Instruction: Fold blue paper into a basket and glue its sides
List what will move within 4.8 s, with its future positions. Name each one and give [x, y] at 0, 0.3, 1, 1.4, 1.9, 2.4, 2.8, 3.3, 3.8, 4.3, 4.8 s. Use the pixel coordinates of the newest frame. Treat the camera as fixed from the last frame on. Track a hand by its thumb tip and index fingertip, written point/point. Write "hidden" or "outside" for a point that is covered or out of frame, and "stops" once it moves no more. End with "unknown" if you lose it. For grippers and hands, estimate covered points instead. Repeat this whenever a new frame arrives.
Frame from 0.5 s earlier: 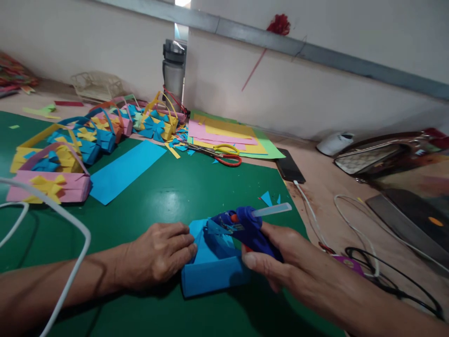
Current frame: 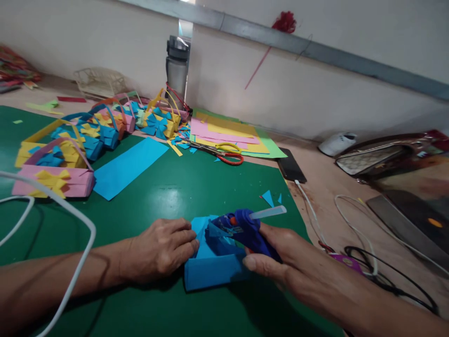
blue hot glue gun: [240, 227] [239, 225] [277, 219] [272, 224] [232, 216] [229, 211] [230, 212] [235, 224] [241, 181] [266, 182] [261, 178]
folded blue paper basket: [214, 259] [214, 258] [217, 252] stops
left hand: [194, 251]/[196, 250] [193, 251]/[197, 248] [192, 243]/[195, 243] [191, 247]/[200, 238] [193, 245]/[196, 241] [193, 246]/[195, 241] [193, 245]/[196, 240] [193, 243]/[197, 240] [191, 244]/[196, 241] [190, 243]/[199, 242] [188, 244]/[200, 241]
right hand: [243, 250]/[248, 253] [242, 245]/[248, 249] [265, 242]/[276, 261] [265, 248]/[273, 261] [238, 239]/[236, 235] [229, 230]/[235, 226] [231, 233]/[241, 234] [241, 244]/[246, 243] [242, 203]/[244, 197] [288, 195]/[273, 170] [267, 199]/[256, 192]

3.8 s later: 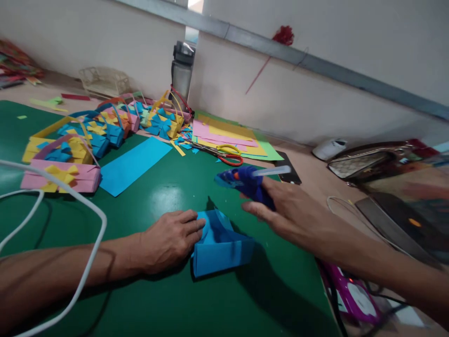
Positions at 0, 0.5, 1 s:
blue hot glue gun: [244, 180] [266, 182] [261, 178]
right hand: [245, 200]/[247, 195] [287, 194]/[272, 171] [267, 198]/[256, 192]

